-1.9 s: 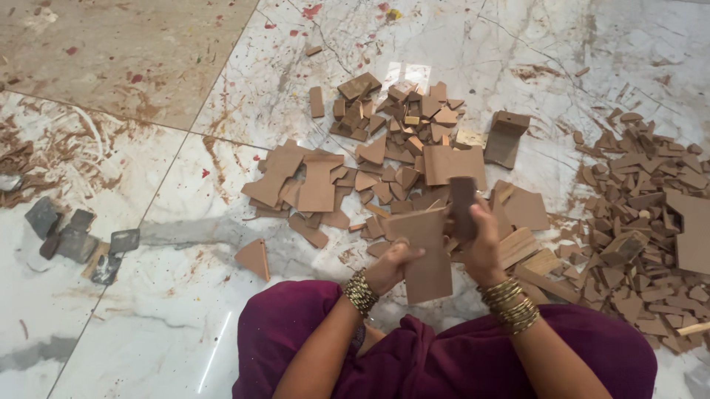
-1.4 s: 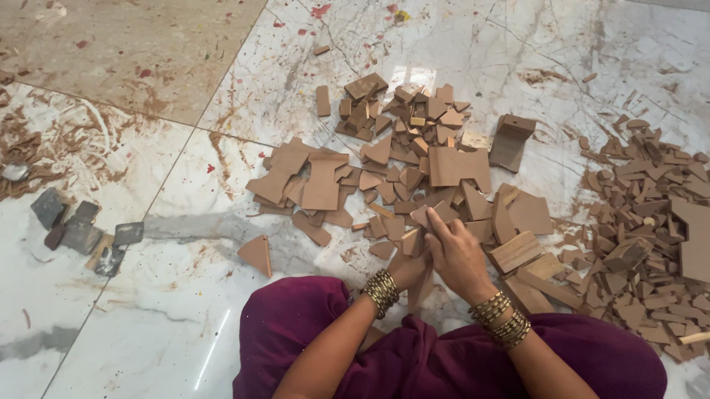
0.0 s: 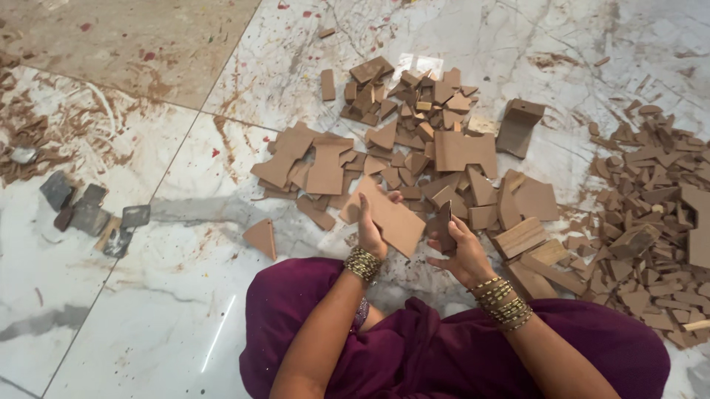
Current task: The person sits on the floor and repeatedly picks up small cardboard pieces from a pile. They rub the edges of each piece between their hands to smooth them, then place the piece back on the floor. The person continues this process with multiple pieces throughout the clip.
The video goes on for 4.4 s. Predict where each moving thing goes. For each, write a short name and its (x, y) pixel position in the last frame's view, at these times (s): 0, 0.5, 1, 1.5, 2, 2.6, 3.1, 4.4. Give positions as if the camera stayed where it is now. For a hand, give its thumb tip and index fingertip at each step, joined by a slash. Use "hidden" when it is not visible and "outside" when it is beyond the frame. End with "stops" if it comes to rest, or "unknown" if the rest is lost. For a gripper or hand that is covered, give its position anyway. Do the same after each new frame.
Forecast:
flat brown notched board piece: (385, 217) (401, 210) (435, 219) (414, 202) (412, 212) (426, 212) (407, 210) (424, 220)
dark folded sandpaper: (445, 226) (450, 217) (474, 199) (437, 198) (412, 206) (455, 174) (434, 191) (439, 185)
left hand: (362, 194)/(389, 188) (372, 199)/(397, 181) (398, 237)/(424, 205) (412, 222)/(417, 205) (418, 231)/(421, 222) (419, 219)/(425, 203) (405, 210)/(415, 199) (388, 201)/(386, 193)
right hand: (452, 225)/(444, 215) (461, 214)/(445, 212) (479, 198)/(469, 189) (439, 216)/(435, 186) (418, 228)/(412, 200) (452, 196)/(458, 166) (439, 207)/(440, 176) (444, 228)/(437, 203)

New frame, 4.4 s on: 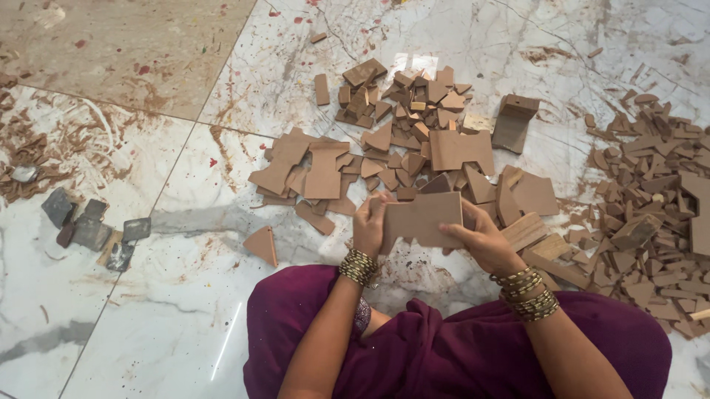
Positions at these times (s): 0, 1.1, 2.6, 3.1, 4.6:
flat brown notched board piece: (423, 221) (414, 218) (424, 208) (436, 214) (410, 220)
dark folded sandpaper: (436, 185) (426, 192) (469, 186) (494, 188) (417, 190)
left hand: (387, 202)/(384, 194) (420, 232)/(420, 228) (416, 225)/(418, 210) (423, 234)/(428, 220) (412, 234)/(410, 212)
right hand: (443, 227)/(435, 203) (433, 216)/(432, 182) (491, 183)/(463, 175) (505, 186)/(490, 183) (418, 223)/(411, 190)

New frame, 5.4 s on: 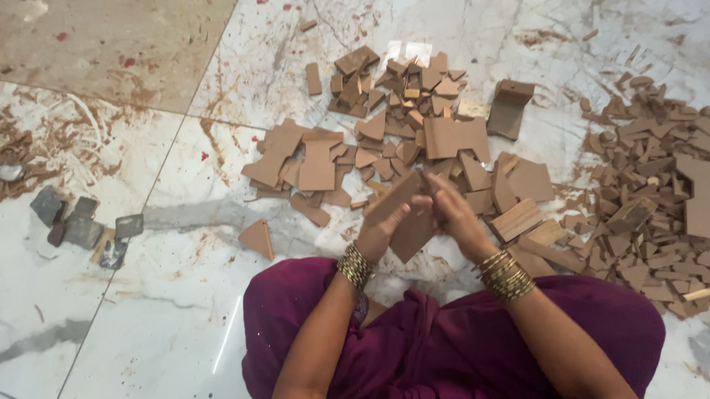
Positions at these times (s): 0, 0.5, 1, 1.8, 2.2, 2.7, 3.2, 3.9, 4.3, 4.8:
flat brown notched board piece: (406, 216) (391, 212) (393, 237) (391, 225) (377, 221) (403, 236) (369, 226) (398, 211) (423, 214) (428, 209)
dark folded sandpaper: (427, 185) (418, 201) (391, 218) (403, 233) (383, 239) (394, 214) (392, 239) (418, 230) (452, 174) (450, 183)
left hand: (403, 206)/(411, 189) (368, 190)/(387, 188) (369, 189)/(374, 193) (376, 188)/(380, 189) (376, 194)/(382, 193) (405, 203)/(411, 199) (342, 194)/(359, 195) (377, 212)/(398, 204) (416, 225)/(423, 207) (424, 222)/(429, 196)
right hand: (444, 192)/(432, 178) (433, 209)/(419, 200) (408, 236)/(391, 206) (419, 233)/(396, 222) (400, 246)/(383, 220) (409, 233)/(400, 203) (390, 265)/(391, 221) (430, 239)/(404, 207) (444, 197)/(453, 154) (445, 193)/(445, 176)

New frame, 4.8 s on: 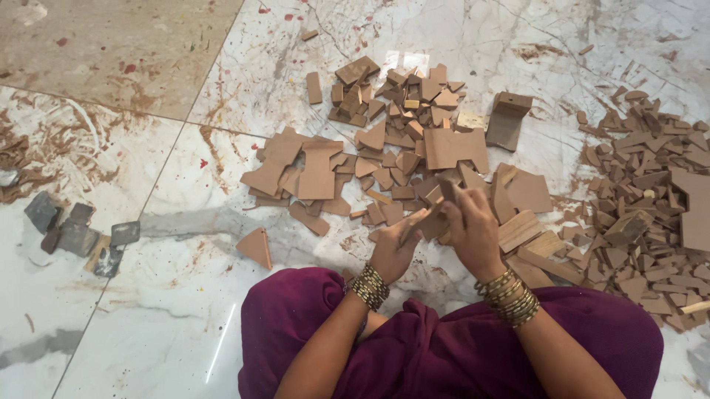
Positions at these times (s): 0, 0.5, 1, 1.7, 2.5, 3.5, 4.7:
flat brown notched board piece: (427, 219) (422, 221) (417, 207) (417, 210) (424, 218) (421, 216) (422, 206)
dark folded sandpaper: (449, 194) (428, 207) (414, 221) (414, 216) (451, 183) (438, 185) (401, 205)
left hand: (424, 232)/(428, 206) (417, 231)/(421, 214) (409, 227)/(411, 219) (405, 235)/(416, 215) (414, 235)/(421, 216) (418, 227)/(419, 211) (408, 225)/(409, 214)
right hand: (444, 204)/(444, 187) (436, 225)/(422, 200) (427, 228)/(417, 207) (427, 230)/(420, 210) (466, 208)/(456, 171) (437, 225)/(436, 180) (411, 239)/(399, 201)

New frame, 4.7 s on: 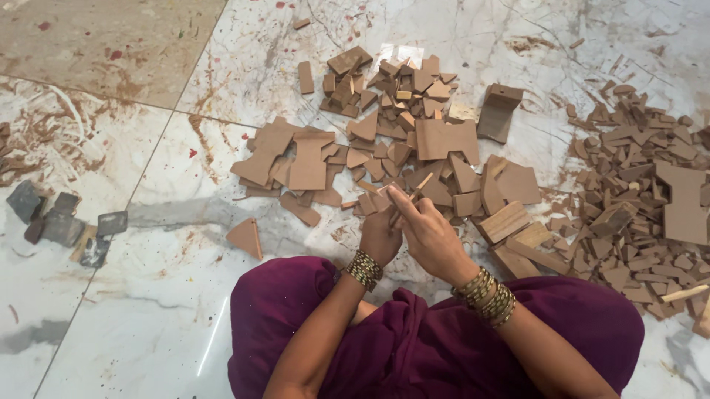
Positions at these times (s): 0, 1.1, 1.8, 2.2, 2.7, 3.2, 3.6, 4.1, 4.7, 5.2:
flat brown notched board piece: (413, 197) (393, 195) (411, 238) (397, 211) (388, 197) (386, 201) (395, 215) (396, 204) (393, 217) (394, 212)
dark folded sandpaper: (392, 195) (523, 162) (424, 180) (393, 201) (381, 208) (380, 206) (401, 196) (383, 216) (400, 193) (436, 179)
left hand: (399, 216)/(400, 205) (388, 201)/(390, 193) (419, 244)/(428, 225) (404, 223)/(407, 203) (398, 208)/(397, 186) (396, 215)/(392, 194) (404, 224)/(403, 205) (410, 229)/(409, 206) (400, 224)/(398, 190) (402, 217)/(396, 184)
right hand: (402, 229)/(390, 191) (528, 166)/(526, 150) (431, 207)/(433, 175) (404, 230)/(398, 198) (413, 227)/(394, 195) (399, 244)/(387, 207) (400, 225)/(401, 190) (397, 236)/(392, 202) (404, 213)/(399, 184) (442, 191)/(438, 169)

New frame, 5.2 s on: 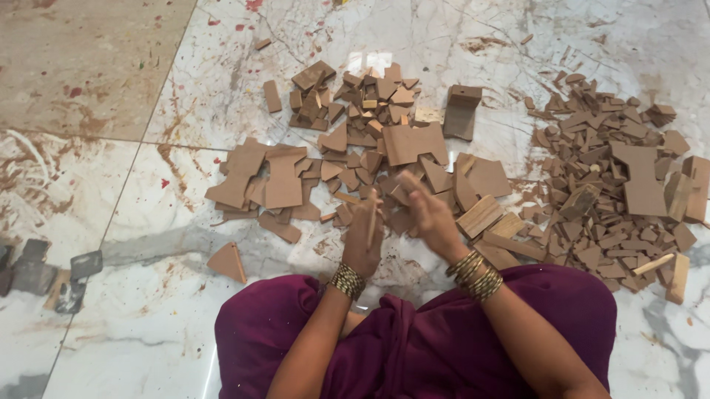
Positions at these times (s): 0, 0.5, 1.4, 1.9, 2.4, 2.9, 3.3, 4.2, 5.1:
flat brown notched board piece: (372, 219) (384, 210) (374, 219) (381, 201) (379, 205) (411, 215) (405, 238) (370, 235) (360, 220)
dark folded sandpaper: (408, 183) (428, 191) (385, 190) (354, 219) (390, 191) (441, 174) (422, 175) (368, 206) (359, 216)
left hand: (380, 224)/(370, 192) (344, 207)/(360, 186) (385, 228)/(382, 206) (383, 224)/(381, 217) (377, 227)/(378, 207) (413, 265)/(406, 214) (403, 260)/(414, 227) (379, 226)/(377, 208) (380, 218)/(378, 204)
right hand: (415, 194)/(409, 173) (416, 205)/(417, 189) (387, 203)/(379, 184) (361, 237)/(354, 205) (405, 197)/(384, 185) (459, 167)/(433, 172) (434, 188)/(428, 168) (371, 227)/(367, 196) (369, 237)/(368, 208)

